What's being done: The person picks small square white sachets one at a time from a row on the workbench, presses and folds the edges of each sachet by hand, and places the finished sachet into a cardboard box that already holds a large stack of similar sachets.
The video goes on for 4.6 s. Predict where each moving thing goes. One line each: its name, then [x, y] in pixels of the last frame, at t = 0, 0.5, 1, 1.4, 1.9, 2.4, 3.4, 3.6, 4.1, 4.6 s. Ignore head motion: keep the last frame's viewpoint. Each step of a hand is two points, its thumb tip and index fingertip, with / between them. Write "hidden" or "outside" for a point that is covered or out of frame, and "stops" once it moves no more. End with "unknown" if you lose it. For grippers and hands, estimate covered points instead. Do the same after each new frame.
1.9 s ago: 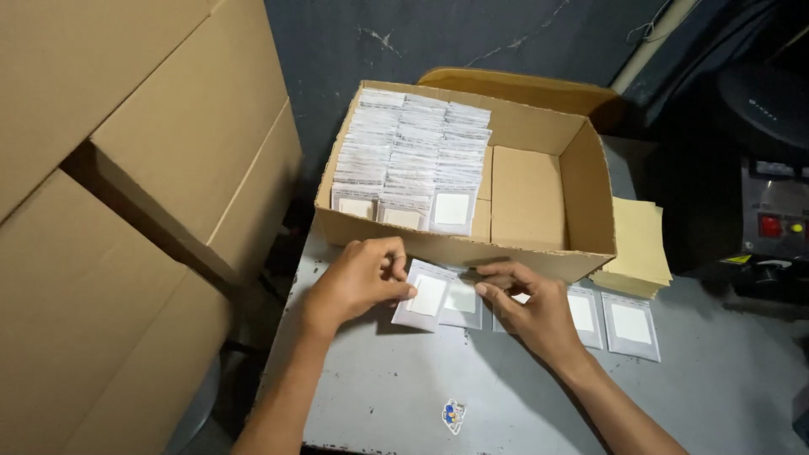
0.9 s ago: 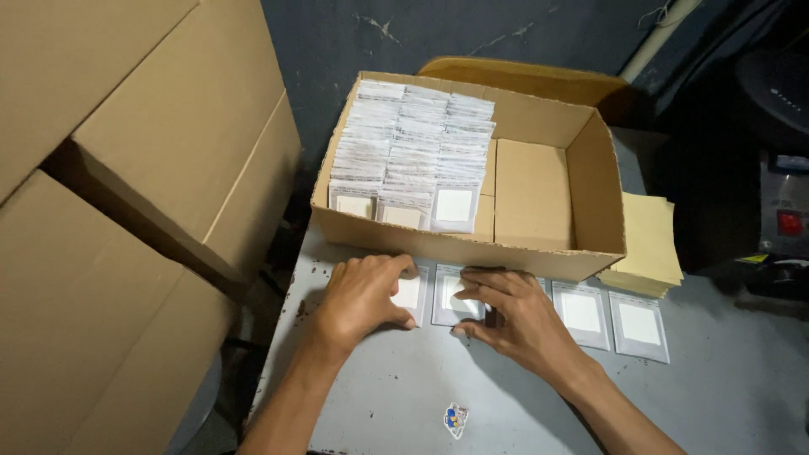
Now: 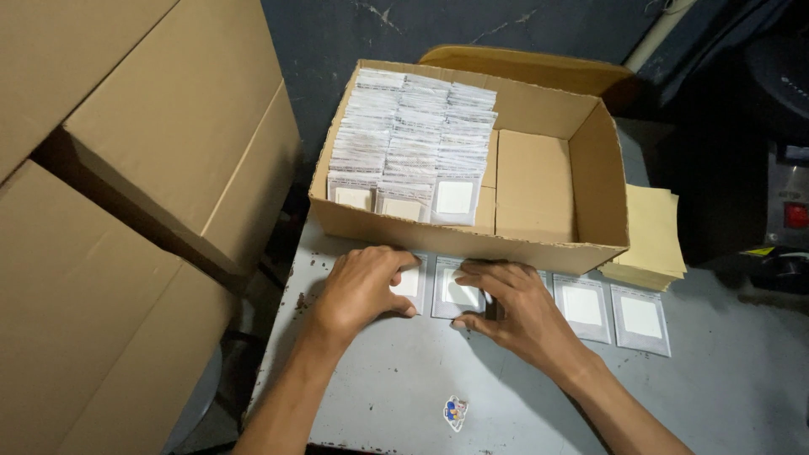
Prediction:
square white sachet: [455, 198] [455, 198] [455, 198] [455, 198] [455, 198] [455, 198] [455, 198] [455, 205] [458, 203] [470, 208]
left hand: [406, 310]/[410, 271] [411, 313]/[408, 284] [408, 313]/[407, 274] [410, 317]/[401, 290] [414, 317]/[411, 287] [431, 285]/[431, 252] [413, 236]/[404, 225] stops
right hand: [459, 320]/[454, 284] [455, 321]/[454, 279] [467, 323]/[466, 272] [464, 323]/[459, 276] [466, 322]/[460, 278] [528, 264]/[525, 253] [470, 203]/[489, 204] [449, 197]/[482, 200] [444, 198]/[480, 203] [489, 201]/[488, 193]

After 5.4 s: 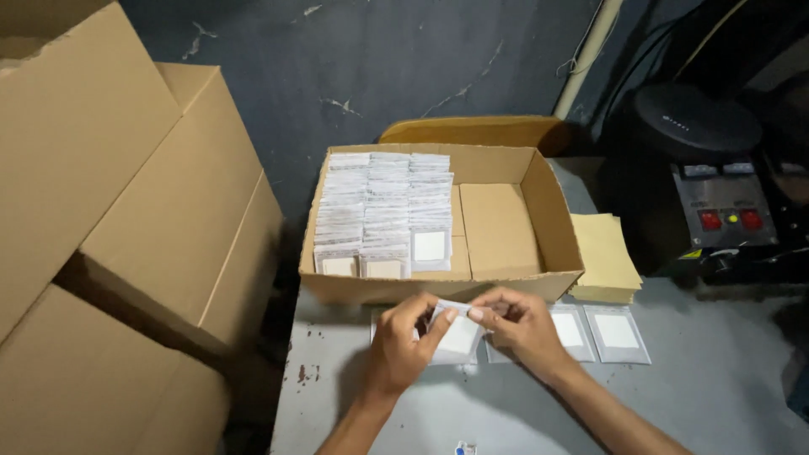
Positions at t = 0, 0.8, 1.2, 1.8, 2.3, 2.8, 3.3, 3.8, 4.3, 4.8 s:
square white sachet: [456, 334] [468, 328] [459, 311] [471, 326] [488, 313] [459, 302] [462, 296] [465, 298] [464, 316] [467, 331]
left hand: [450, 312]/[440, 320] [481, 337]/[461, 330] [455, 312]/[423, 323] [464, 320]/[458, 314] [464, 333]/[457, 325] [448, 309]/[435, 322] [463, 320]/[445, 311] [464, 326]/[451, 307] [444, 304]/[441, 324] [456, 316]/[451, 312]
right hand: [471, 312]/[471, 317] [484, 311]/[479, 310] [495, 299]/[490, 301] [482, 307]/[486, 314] [489, 310]/[496, 316] [470, 329]/[473, 325] [475, 317]/[482, 333] [481, 308]/[476, 306] [480, 312]/[478, 317] [480, 310]/[481, 315]

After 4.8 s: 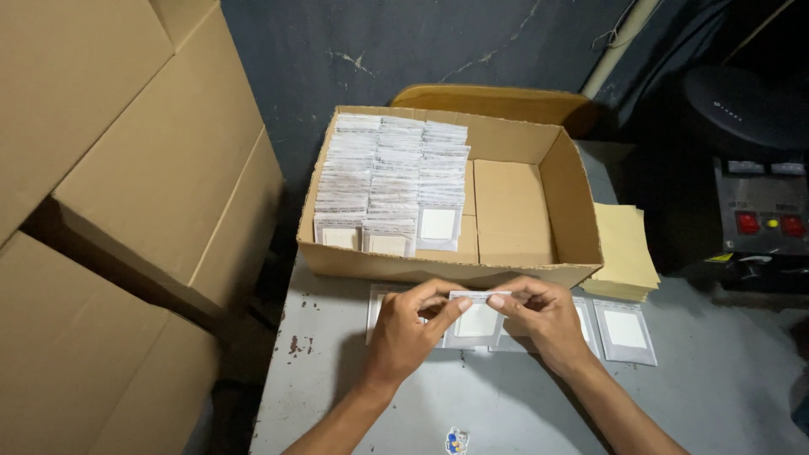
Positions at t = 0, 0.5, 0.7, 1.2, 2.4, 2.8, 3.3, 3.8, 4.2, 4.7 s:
square white sachet: [477, 318] [485, 301] [478, 289] [488, 334] [474, 284] [485, 284] [481, 285] [477, 284] [478, 281] [485, 307]
left hand: [469, 303]/[463, 298] [473, 311]/[446, 318] [463, 295]/[434, 315] [483, 327]/[492, 332] [465, 299]/[448, 291] [469, 313]/[455, 298] [471, 313]/[450, 281] [468, 313]/[451, 284] [464, 310]/[456, 297] [472, 339]/[457, 324]
right hand: [492, 298]/[492, 303] [506, 285]/[503, 288] [509, 282]/[490, 279] [491, 324]/[478, 276] [479, 313]/[480, 283] [505, 289]/[504, 278] [491, 303]/[492, 284] [480, 317]/[485, 287] [494, 293]/[486, 277] [499, 294]/[502, 292]

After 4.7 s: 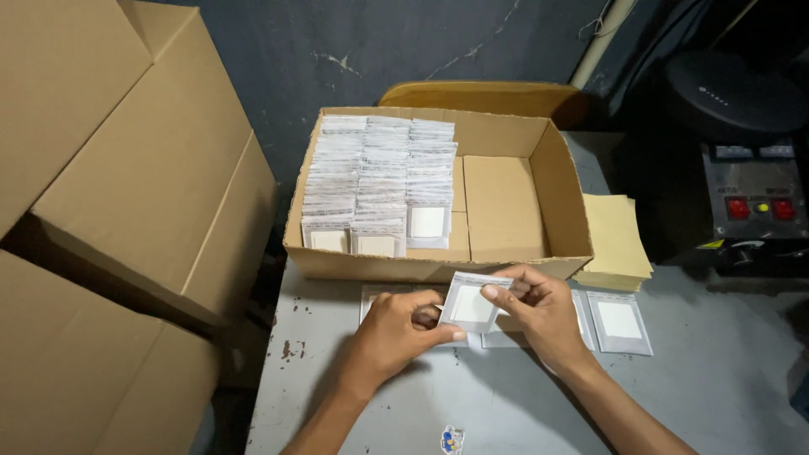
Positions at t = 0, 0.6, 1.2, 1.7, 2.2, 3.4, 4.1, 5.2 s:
square white sachet: [474, 303] [460, 309] [473, 319] [480, 323] [461, 332] [457, 299] [458, 287] [348, 325]
left hand: [462, 337]/[446, 322] [447, 299]/[436, 306] [459, 317]/[448, 312] [465, 329]/[455, 332] [450, 305]/[444, 315] [448, 307]/[433, 298] [437, 309]/[429, 300] [309, 351]/[317, 334]
right hand: [488, 290]/[491, 287] [478, 308]/[473, 283] [471, 306]/[469, 299] [476, 306]/[475, 298] [458, 315]/[458, 311] [476, 303]/[480, 289] [477, 304]/[478, 288] [373, 342]/[391, 320]

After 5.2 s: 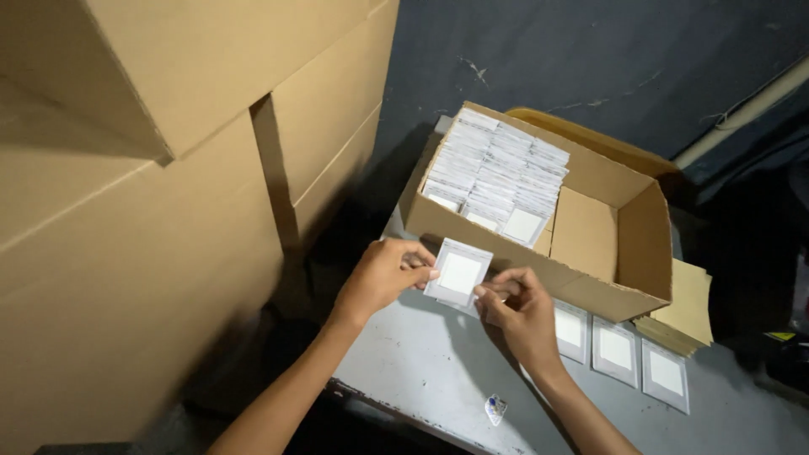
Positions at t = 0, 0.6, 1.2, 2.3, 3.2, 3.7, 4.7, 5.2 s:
square white sachet: [458, 273] [416, 268] stops
square white sachet: [521, 226] [521, 226] [521, 226] [521, 226] [521, 226] [532, 222] [578, 233] [562, 308]
left hand: [429, 277]/[436, 267] [392, 256]/[392, 240] [419, 294]/[424, 263] [476, 194]/[479, 179] [520, 199]/[525, 204] [540, 190]/[549, 185] [595, 210]/[580, 213] [603, 280]/[589, 278]
right hand: [476, 293]/[495, 282] [459, 280]/[465, 270] [467, 308]/[467, 287] [572, 231]/[576, 231] [551, 215]/[561, 211] [564, 202]/[562, 197] [595, 223]/[600, 206] [586, 294]/[584, 296]

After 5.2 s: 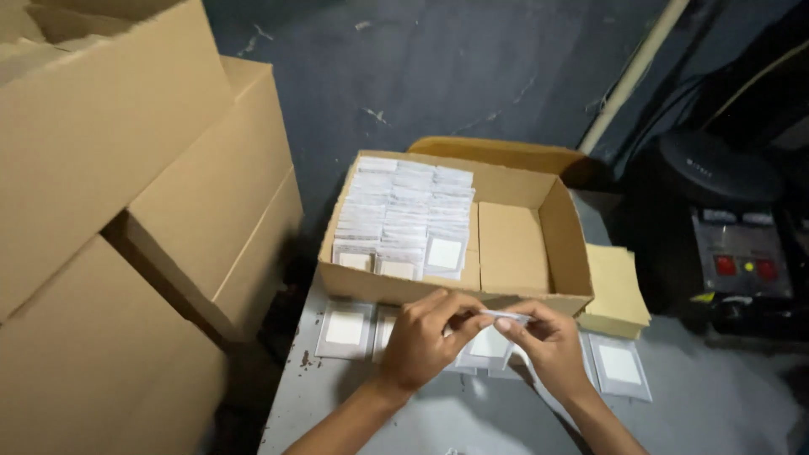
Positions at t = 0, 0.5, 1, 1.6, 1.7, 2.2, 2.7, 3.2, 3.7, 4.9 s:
square white sachet: [493, 336] [476, 339] [489, 327] [491, 335] [496, 335] [488, 338] [488, 345] [474, 362] [489, 336] [472, 324]
left hand: [490, 317]/[480, 316] [467, 300]/[460, 309] [478, 311]/[466, 308] [479, 323]/[470, 315] [481, 320]/[473, 311] [480, 329]/[469, 324] [480, 324]/[467, 333] [472, 313]/[456, 337] [480, 343]/[444, 342] [460, 297]/[451, 302]
right hand: [500, 322]/[501, 324] [486, 333]/[493, 338] [495, 329]/[499, 325] [506, 319]/[504, 319] [509, 317]/[507, 317] [504, 322]/[507, 323] [489, 323]/[494, 334] [477, 334]/[494, 348] [501, 313]/[500, 322] [506, 311]/[497, 322]

